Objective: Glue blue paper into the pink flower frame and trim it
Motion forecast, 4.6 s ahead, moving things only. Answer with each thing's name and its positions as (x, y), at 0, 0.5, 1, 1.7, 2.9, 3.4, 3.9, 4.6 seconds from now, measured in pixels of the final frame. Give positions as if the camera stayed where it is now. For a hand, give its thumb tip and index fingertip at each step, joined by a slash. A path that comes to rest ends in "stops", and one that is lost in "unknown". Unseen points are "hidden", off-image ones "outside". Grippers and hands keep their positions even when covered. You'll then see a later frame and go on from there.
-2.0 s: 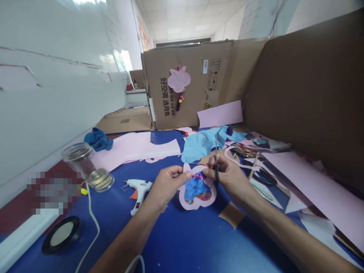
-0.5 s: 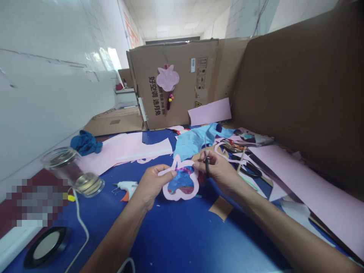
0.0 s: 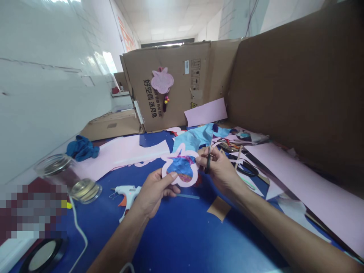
pink flower frame with blue insert: (180, 167) (182, 171) (185, 188) (171, 170) (148, 157) (150, 155) (161, 157) (174, 164)
black-handled scissors: (209, 157) (210, 159) (205, 166) (201, 156) (182, 176) (182, 176) (196, 159) (203, 165)
left hand: (179, 172)/(177, 176) (176, 170)/(177, 177) (181, 182)/(177, 185) (173, 169)/(172, 167) (153, 158)/(151, 156) (154, 158)/(150, 153) (165, 163)/(160, 159) (177, 169)/(175, 163)
right hand: (196, 160)/(206, 155) (195, 161)/(206, 156) (193, 172)/(199, 163) (190, 164)/(190, 157) (174, 190)/(173, 181) (174, 183)/(171, 180) (190, 159)/(183, 166) (185, 169)/(198, 165)

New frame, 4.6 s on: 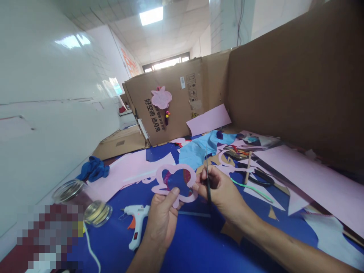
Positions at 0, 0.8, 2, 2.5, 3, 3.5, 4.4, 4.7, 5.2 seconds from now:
pink flower frame with blue insert: (178, 182) (162, 178) (165, 178) (178, 189) (185, 193) (180, 200) (189, 213) stops
black-handled scissors: (208, 180) (197, 181) (197, 178) (209, 176) (207, 178) (203, 182) (203, 182) (204, 183) (204, 186)
left hand: (181, 187)/(179, 179) (172, 183)/(171, 188) (165, 186)/(166, 184) (181, 193)/(181, 183) (183, 192)/(184, 189) (180, 190)/(181, 189) (187, 196)/(186, 200) (189, 196)/(188, 202) (184, 193)/(182, 198)
right hand: (189, 187)/(203, 180) (188, 193)/(188, 183) (190, 188)/(190, 187) (194, 181)/(203, 177) (194, 189)/(203, 180) (189, 196)/(200, 185) (189, 193)/(200, 184) (190, 194)/(200, 185) (190, 201)/(200, 188)

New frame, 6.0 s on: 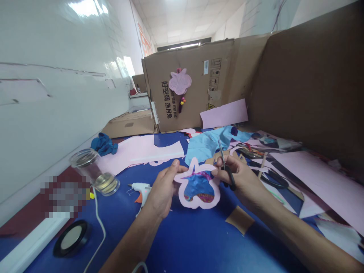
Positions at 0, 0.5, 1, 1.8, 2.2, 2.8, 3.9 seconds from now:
pink flower frame with blue insert: (199, 187) (198, 187) (196, 180) (202, 209) (206, 215) (199, 207) (176, 157)
black-handled scissors: (225, 165) (224, 166) (227, 164) (221, 172) (218, 183) (218, 186) (217, 170)
left hand: (180, 159)/(189, 172) (191, 172)/(187, 176) (191, 172)/(185, 175) (206, 191)/(203, 192) (211, 201)/(206, 197) (206, 202)/(204, 198) (184, 168)/(178, 164)
right hand: (209, 174)/(218, 167) (208, 175)/(218, 167) (210, 171)/(220, 165) (205, 181)/(215, 174) (208, 192)/(212, 181) (208, 198)/(213, 186) (205, 176)/(204, 170)

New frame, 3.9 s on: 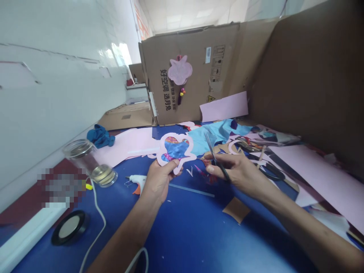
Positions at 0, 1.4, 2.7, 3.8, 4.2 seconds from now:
pink flower frame with blue insert: (175, 149) (186, 156) (189, 158) stops
black-handled scissors: (216, 162) (217, 195) stops
left hand: (183, 159)/(177, 156) (185, 164)/(183, 159) (187, 166)/(186, 162) stops
right hand: (204, 168)/(203, 162) (215, 211)/(209, 206) stops

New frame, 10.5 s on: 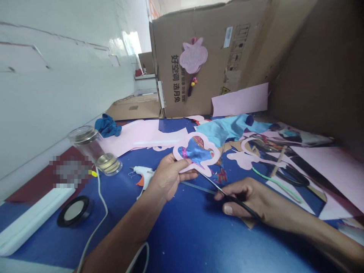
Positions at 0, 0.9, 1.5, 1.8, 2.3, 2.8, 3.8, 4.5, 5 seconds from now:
pink flower frame with blue insert: (196, 152) (197, 152) (197, 152) (197, 152) (196, 152) (188, 145) (182, 139) (192, 143) (193, 154)
black-handled scissors: (226, 196) (227, 196) (227, 196) (227, 196) (226, 197) (220, 210) (241, 166) (221, 155) (234, 154)
left hand: (195, 160)/(193, 156) (194, 160)/(193, 157) (195, 161)/(193, 157) (195, 161)/(193, 157) (194, 160)/(193, 157) (187, 153)/(183, 151) (181, 148)/(175, 149) (194, 154)/(187, 153) (196, 157)/(192, 152)
right hand: (223, 213)/(215, 205) (222, 213)/(215, 205) (222, 213)/(216, 206) (222, 212)/(216, 206) (222, 215)/(217, 209) (216, 237)/(217, 222) (221, 169)/(230, 167) (198, 158)/(214, 158) (212, 156)/(227, 155)

